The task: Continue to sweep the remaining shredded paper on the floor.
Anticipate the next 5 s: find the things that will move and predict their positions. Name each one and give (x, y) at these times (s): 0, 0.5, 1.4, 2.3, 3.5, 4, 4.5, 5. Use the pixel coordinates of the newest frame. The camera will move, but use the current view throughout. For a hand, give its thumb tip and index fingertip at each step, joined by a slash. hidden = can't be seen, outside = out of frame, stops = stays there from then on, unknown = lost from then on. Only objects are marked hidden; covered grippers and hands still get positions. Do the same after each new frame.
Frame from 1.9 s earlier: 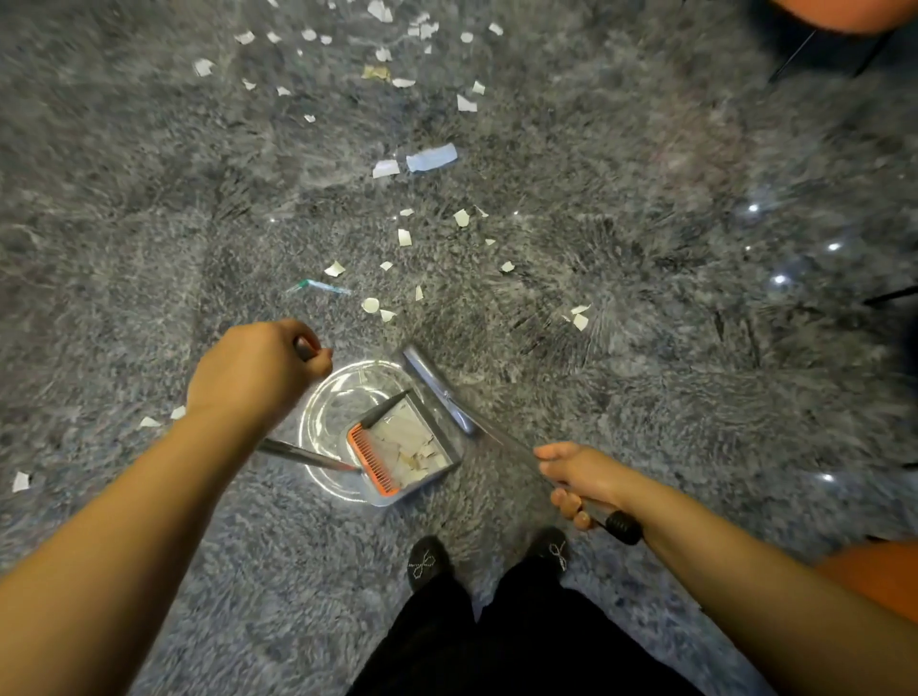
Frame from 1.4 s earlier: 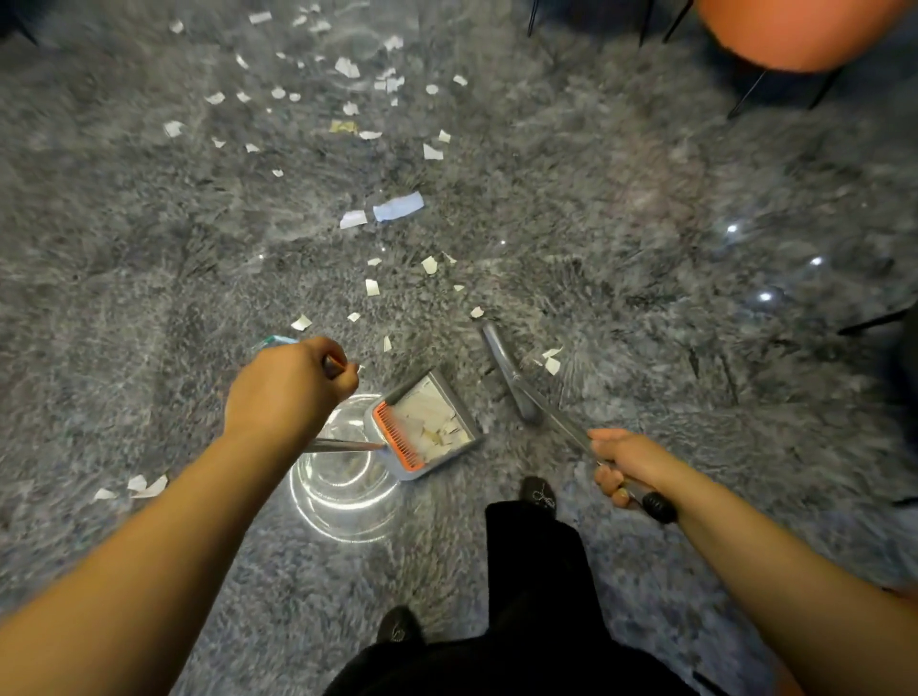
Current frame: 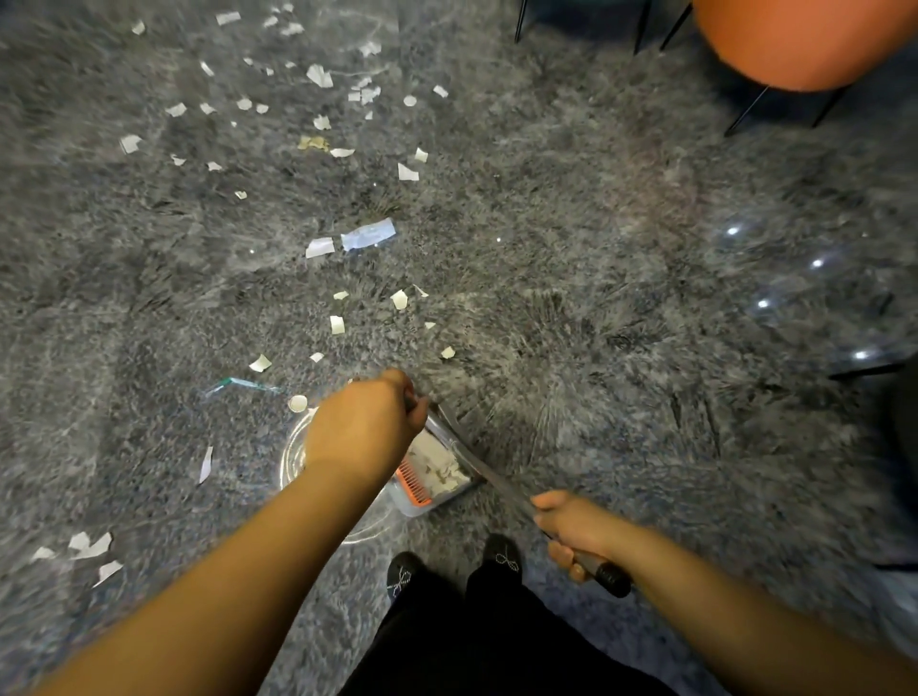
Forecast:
grey long-handled broom: (495, 481) (470, 420) (447, 241) (424, 342) (339, 264) (280, 287) (263, 371) (262, 430)
grey dustpan with orange comb: (430, 471) (356, 441) (350, 291) (346, 326) (166, 431) (153, 414) (159, 452) (161, 509)
left hand: (424, 393)/(404, 393) (293, 387)/(276, 391) (288, 259)/(272, 265) (306, 268)/(293, 276) (35, 420)/(18, 433) (6, 425)/(2, 438) (30, 455)/(30, 467) (6, 515)/(3, 528)
right hand: (540, 517)/(530, 508) (514, 471)/(509, 455) (481, 251)/(480, 247) (481, 353)/(474, 353) (370, 262)/(373, 259) (319, 275)/(314, 280) (310, 353)/(303, 359) (312, 400)/(308, 398)

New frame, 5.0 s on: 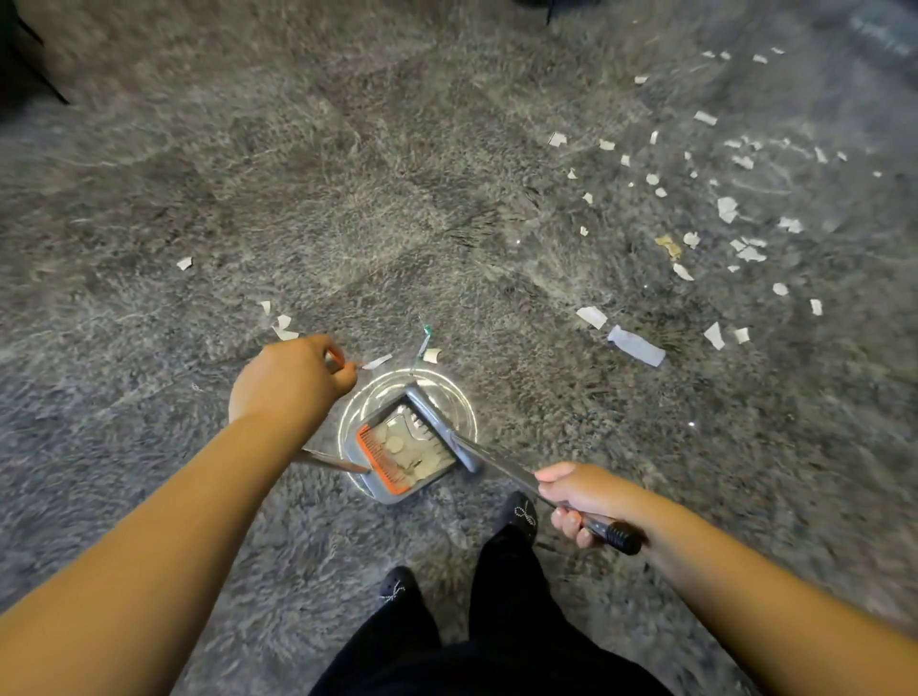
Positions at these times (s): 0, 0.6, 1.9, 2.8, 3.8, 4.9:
grey long-handled broom: (485, 455) (464, 447) (453, 297) (343, 341) (334, 376) (277, 536)
grey dustpan with orange comb: (403, 449) (335, 486) (298, 330) (254, 328) (176, 451) (145, 617)
left hand: (350, 359)/(340, 362) (325, 375)/(309, 380) (241, 253)/(225, 258) (212, 258)/(200, 264) (54, 423)/(34, 430) (47, 578)/(25, 593)
right hand: (542, 486)/(531, 471) (498, 480)/(494, 467) (482, 312)/(480, 307) (383, 345)/(377, 343) (375, 380)/(372, 373) (336, 526)/(325, 522)

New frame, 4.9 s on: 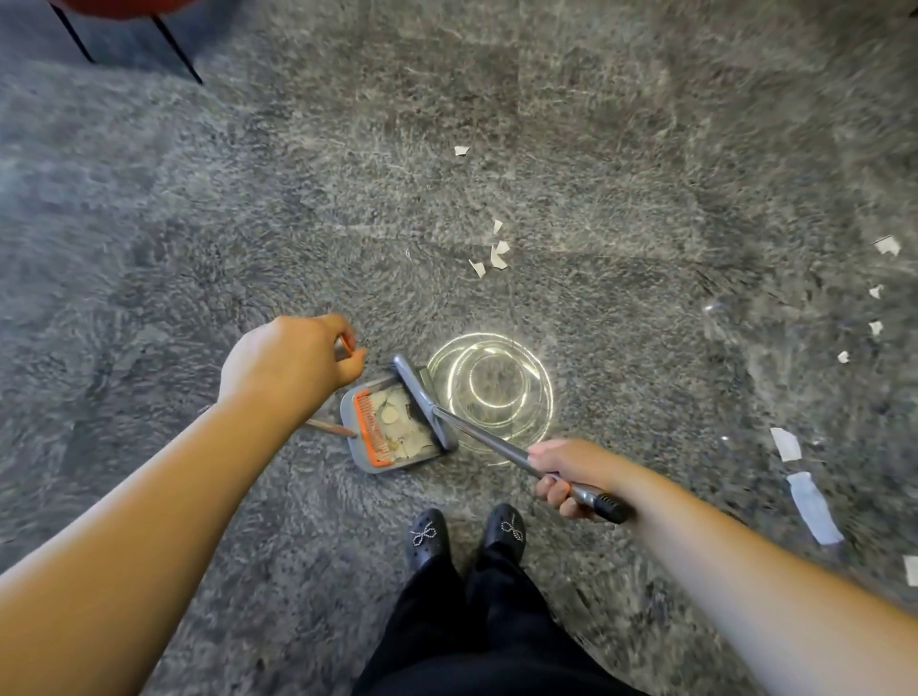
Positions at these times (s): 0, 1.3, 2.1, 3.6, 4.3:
grey long-handled broom: (478, 433) (541, 190) (498, 144) (359, 136) (411, 53)
grey dustpan with orange comb: (393, 425) (419, 164) (406, 88) (268, 87) (285, 31)
thin green-tipped wrapper: hidden (410, 197) (404, 152) (288, 143) (302, 89)
cluster of white paper scraps: (498, 255) (498, 255) (477, 260) hidden hidden
left hand: (359, 347)/(344, 347) (366, 87)/(350, 92) (392, 15)/(375, 22) (234, 8)/(221, 8) outside
right hand: (529, 465)/(519, 454) (572, 215)/(571, 214) (521, 174)/(512, 172) (391, 153)/(386, 156) (434, 65)/(437, 70)

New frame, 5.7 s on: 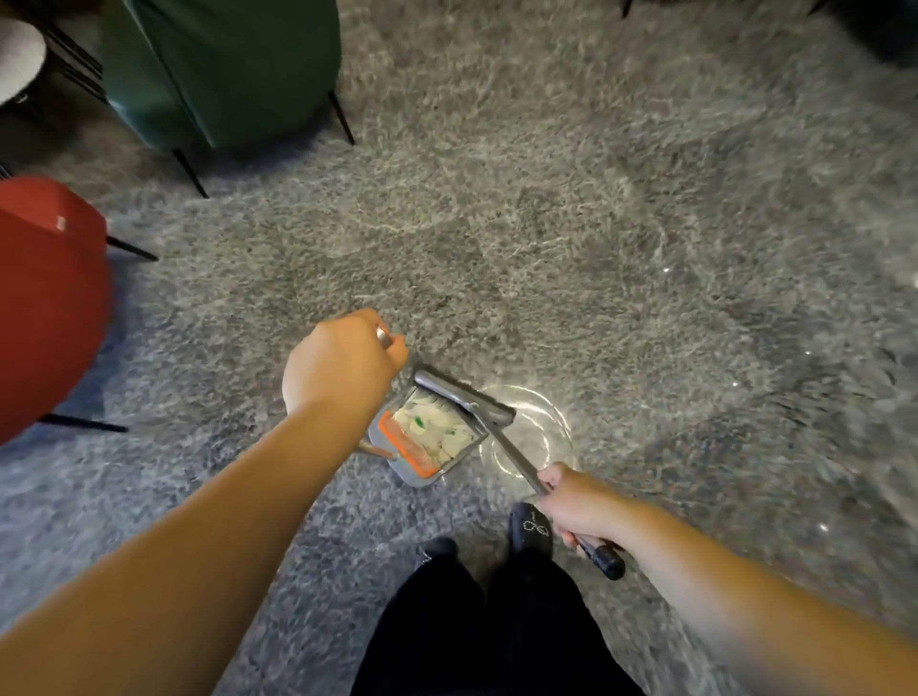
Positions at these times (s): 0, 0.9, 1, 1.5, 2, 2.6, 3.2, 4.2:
grey long-handled broom: (496, 433) (552, 450) (538, 457) (500, 493) (591, 482) (828, 540) outside outside
grey dustpan with orange comb: (426, 432) (428, 464) (425, 463) (410, 472) (474, 452) (769, 465) outside outside
thin green-tipped wrapper: (419, 422) (422, 451) (420, 449) (406, 454) (464, 437) (766, 447) outside outside
small white paper scrap: (473, 391) (473, 391) (471, 394) (449, 425) (513, 411) hidden hidden hidden
left hand: (390, 331)/(373, 342) (403, 330)/(382, 333) (404, 329)/(384, 331) (378, 347)/(361, 346) (421, 340)/(402, 341) (741, 346)/(715, 340) outside outside
right hand: (542, 499)/(536, 479) (580, 514)/(577, 489) (569, 519)/(568, 497) (556, 538)/(549, 523) (622, 562)/(606, 555) (852, 635)/(832, 609) outside outside

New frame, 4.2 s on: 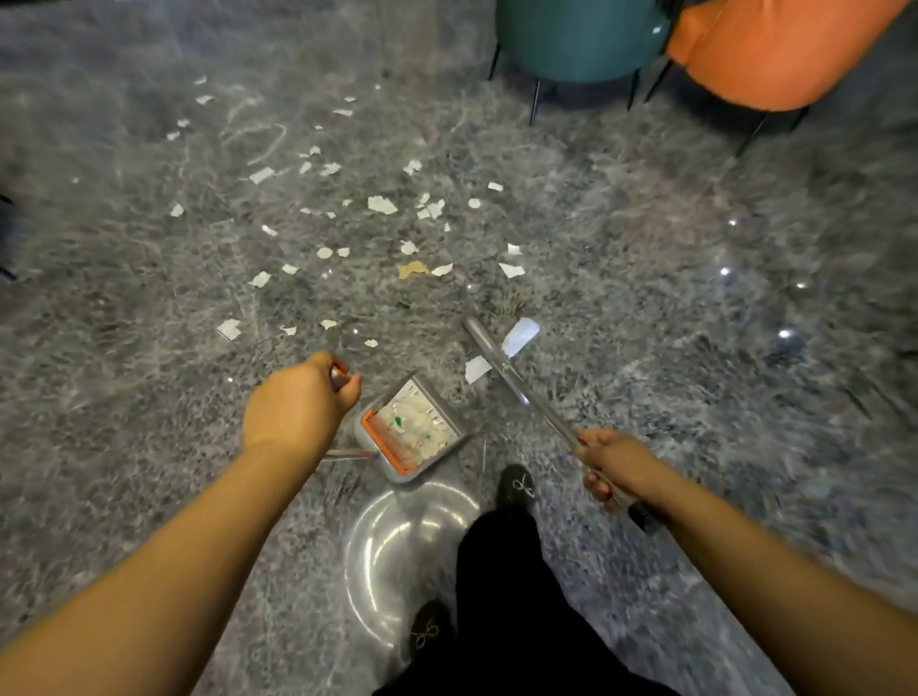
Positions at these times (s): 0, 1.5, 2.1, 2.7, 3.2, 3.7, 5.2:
grey long-handled broom: (535, 399) (523, 318) (475, 302) (380, 258) (298, 246) (202, 211) (290, 133)
grey dustpan with orange comb: (409, 429) (464, 293) (399, 317) (274, 296) (186, 246) (91, 236) (170, 114)
pale blue paper strip: (521, 336) (470, 283) (396, 310) (273, 290) (182, 244) (87, 233) (167, 111)
left hand: (356, 375)/(338, 376) (427, 241)/(411, 244) (315, 278)/(301, 286) (174, 266)/(162, 279) (75, 246)/(65, 260) outside (94, 101)/(87, 111)
right hand: (578, 452)/(568, 449) (563, 334)/(555, 342) (520, 316)/(508, 314) (420, 264)/(412, 262) (328, 251)/(320, 247) (236, 210)/(225, 206) (320, 127)/(316, 131)

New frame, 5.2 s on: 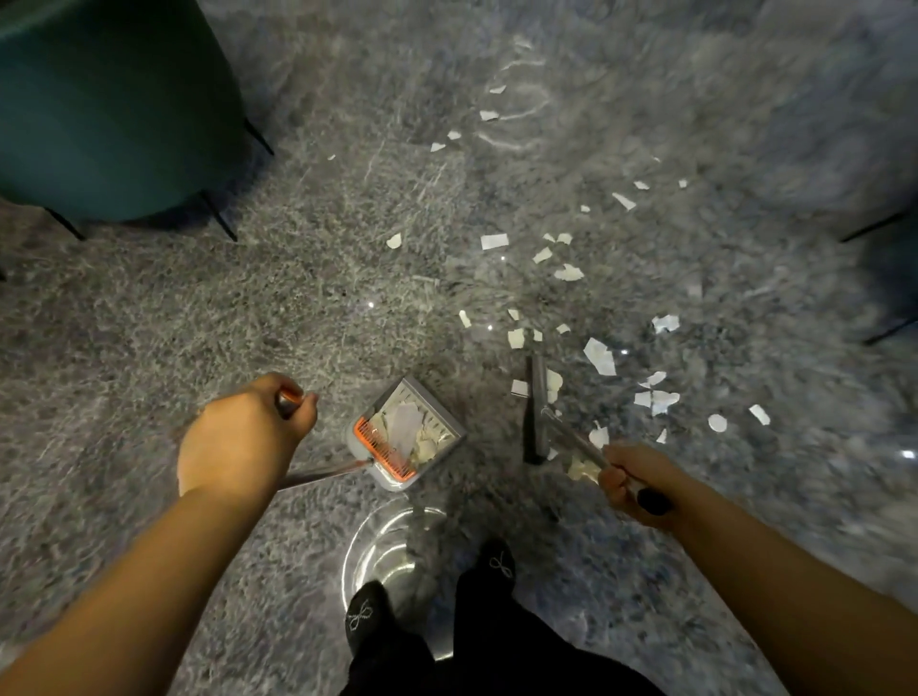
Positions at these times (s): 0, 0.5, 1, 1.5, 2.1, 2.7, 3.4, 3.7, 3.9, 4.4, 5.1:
grey long-handled broom: (556, 426) (636, 426) (716, 509) (865, 596) (818, 566) (726, 494) (642, 462) (615, 477) (632, 477) (726, 435) (791, 295)
grey dustpan with orange comb: (406, 433) (517, 420) (586, 461) (666, 471) (699, 465) (670, 456) (604, 413) (591, 413) (583, 416) (588, 383) (608, 311)
pale blue paper strip: (406, 426) (519, 411) (588, 455) (670, 467) (703, 460) (673, 450) (606, 408) (598, 400) (594, 394) (582, 380) (603, 307)
yellow crumpled scrap: (582, 469) (582, 469) (582, 469) (582, 469) (582, 469) (707, 438) (628, 398) (621, 387) (615, 380) (602, 362) (615, 292)
left hand: (316, 396)/(300, 401) (451, 358)/(435, 358) (570, 366)/(558, 357) (687, 389)/(670, 379) (693, 377)/(675, 362) (656, 371)/(639, 360) (622, 323)/(600, 321) (624, 322)/(600, 318) (605, 320)/(580, 320) (578, 280)/(558, 283) (581, 233)/(566, 229)
right hand: (605, 457)/(595, 449) (674, 483)/(663, 468) (731, 571)/(720, 557) (860, 665)/(855, 649) (821, 628)/(802, 615) (755, 559)/(731, 543) (667, 529)/(654, 524) (661, 534)/(635, 527) (685, 541)/(658, 528) (768, 490)/(755, 467) (830, 326)/(810, 320)

